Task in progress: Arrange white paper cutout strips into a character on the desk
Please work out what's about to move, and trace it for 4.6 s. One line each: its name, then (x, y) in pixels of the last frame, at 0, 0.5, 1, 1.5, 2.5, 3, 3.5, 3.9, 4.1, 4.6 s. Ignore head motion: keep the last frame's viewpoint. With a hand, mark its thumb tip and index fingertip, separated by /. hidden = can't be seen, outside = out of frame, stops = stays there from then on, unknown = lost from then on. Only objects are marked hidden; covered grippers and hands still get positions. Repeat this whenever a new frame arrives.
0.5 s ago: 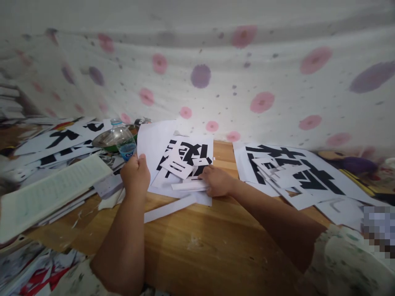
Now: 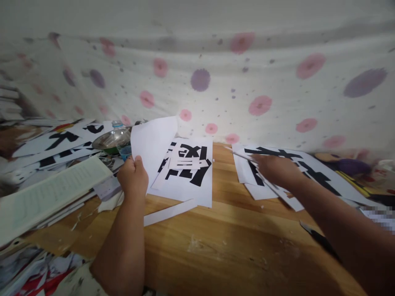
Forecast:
paper sheet with black character: (152, 144) (154, 146) (154, 148) (153, 146) (150, 144) (160, 143) (171, 166) (175, 170) stops
white tree-shaped (木) cutout: hidden hidden hidden hidden hidden hidden hidden (310, 206) (311, 204) (255, 183)
bunch of white paper cutouts: (184, 164) (182, 162) (185, 169) (220, 172) (283, 176) (283, 176) (283, 176) (283, 176) (283, 176) (282, 184)
left hand: (138, 157)/(141, 159) (139, 158)/(142, 160) (137, 158)/(140, 159) (135, 158)/(139, 159) (133, 157)/(137, 156) (157, 160)/(159, 152) (176, 172)/(180, 163) (212, 206)/(209, 185) (285, 226)/(276, 214) (268, 204)/(267, 205)
right hand: (262, 165)/(253, 161) (188, 171)/(189, 156) (195, 179)/(195, 161) unknown

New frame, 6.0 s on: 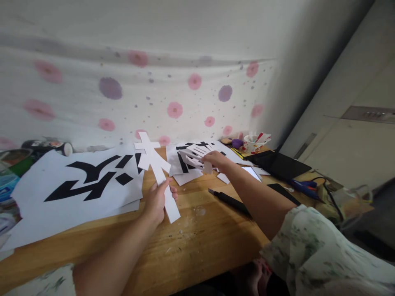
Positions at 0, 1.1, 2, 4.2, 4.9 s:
paper sheet with black character: (83, 187) (83, 187) (83, 187) (83, 187) (92, 181)
white tree-shaped (木) cutout: (156, 166) (151, 169) (155, 167) (161, 164) (185, 159)
left hand: (172, 178)/(171, 180) (166, 177)/(163, 177) (171, 179)/(168, 178) (172, 179)/(174, 181) (143, 199)/(139, 183)
right hand: (200, 157)/(202, 160) (214, 159)/(215, 155) (220, 153)/(222, 152) (206, 135)/(209, 132) (183, 185)/(185, 184)

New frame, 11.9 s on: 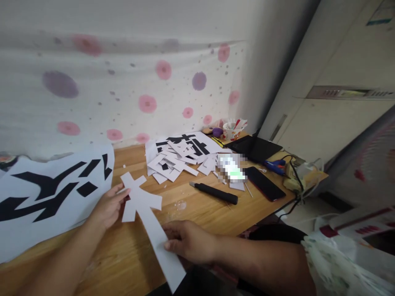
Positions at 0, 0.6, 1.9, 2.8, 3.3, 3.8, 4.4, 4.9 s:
white tree-shaped (木) cutout: (145, 210) (132, 201) (116, 214) stops
white T-shaped cutout: hidden hidden (161, 218) (161, 218) (170, 213) (171, 225) (172, 229) (172, 229)
white rectangular frame cutout: hidden (165, 166) (159, 167) (176, 210) (178, 188) (167, 193) stops
long white paper strip: hidden hidden hidden hidden hidden hidden (179, 156) (159, 197)
left hand: (135, 190)/(133, 185) (127, 190)/(130, 183) (133, 199)/(136, 202) (146, 208)/(150, 203) (152, 218)/(150, 209) (151, 242)/(148, 236) (131, 197)/(132, 203) (136, 201)/(136, 200)
right hand: (165, 248)/(155, 240) (186, 172)/(185, 165) (168, 191)/(164, 185) (197, 219)/(185, 219) (197, 199)/(187, 198) (184, 199)/(177, 197) (180, 152)/(183, 150) (184, 201)/(179, 194)

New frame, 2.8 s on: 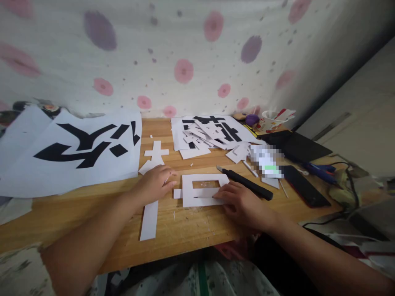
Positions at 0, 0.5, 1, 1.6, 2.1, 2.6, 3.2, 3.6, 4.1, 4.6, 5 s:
white T-shaped cutout: (197, 194) (205, 191) (204, 202) (202, 207) (202, 207) (196, 207) (196, 178) (195, 150) (190, 150) stops
white rectangular frame cutout: (206, 189) (212, 168) (195, 170) stops
long white paper strip: hidden hidden hidden (209, 136) (190, 173) (209, 209) stops
white cutout with two slots: hidden hidden hidden hidden hidden hidden hidden hidden (203, 127) (200, 128) (204, 167)
left hand: (174, 179)/(177, 176) (180, 191)/(177, 181) (179, 212)/(176, 206) (162, 166)/(163, 172) (170, 171)/(168, 170) (177, 210)/(176, 209) (172, 178)/(172, 184) (177, 147)/(178, 153) (160, 164)/(162, 167) (161, 165)/(164, 167) (165, 169)/(168, 170)
right hand: (227, 203)/(213, 200) (229, 184)/(219, 180) (212, 180)/(204, 177) (211, 132)/(214, 130) (216, 183)/(210, 175) (239, 203)/(228, 195) (246, 207)/(234, 203) (235, 170)/(228, 171) (210, 136)/(221, 132) (231, 131)/(238, 119) (221, 175)/(215, 156)

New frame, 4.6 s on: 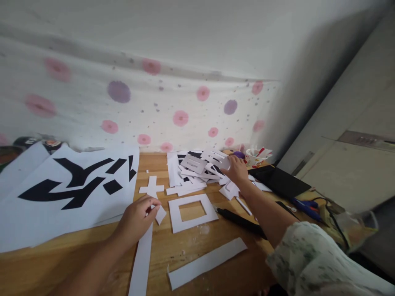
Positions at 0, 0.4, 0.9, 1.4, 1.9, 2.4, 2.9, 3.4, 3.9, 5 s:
white rectangular frame cutout: (193, 212) (193, 212) (193, 212) (193, 212) (193, 212) (193, 212) (196, 224) (198, 227) (199, 226) (199, 234)
white cutout with two slots: (194, 164) (199, 205) (172, 196) (166, 193) (180, 200) (190, 205) (187, 201) stops
white cutout with two slots: hidden (192, 172) (192, 167) (191, 156) (184, 200) (192, 204) (189, 200) stops
left hand: (157, 205)/(159, 208) (161, 210)/(163, 210) (157, 196)/(152, 190) (149, 192)/(147, 189) (159, 197)/(160, 193) (174, 253)/(182, 233) (183, 258)/(186, 239) (183, 252)/(186, 239) (182, 247)/(185, 240) (178, 242)/(183, 226)
right hand: (222, 169)/(226, 158) (217, 214)/(209, 193) (195, 178)/(196, 166) (197, 168)/(197, 159) (197, 216)/(185, 193) (205, 222)/(194, 198) (201, 212)/(189, 196) (219, 213)/(211, 200) (230, 215)/(224, 206) (214, 199)/(209, 193)

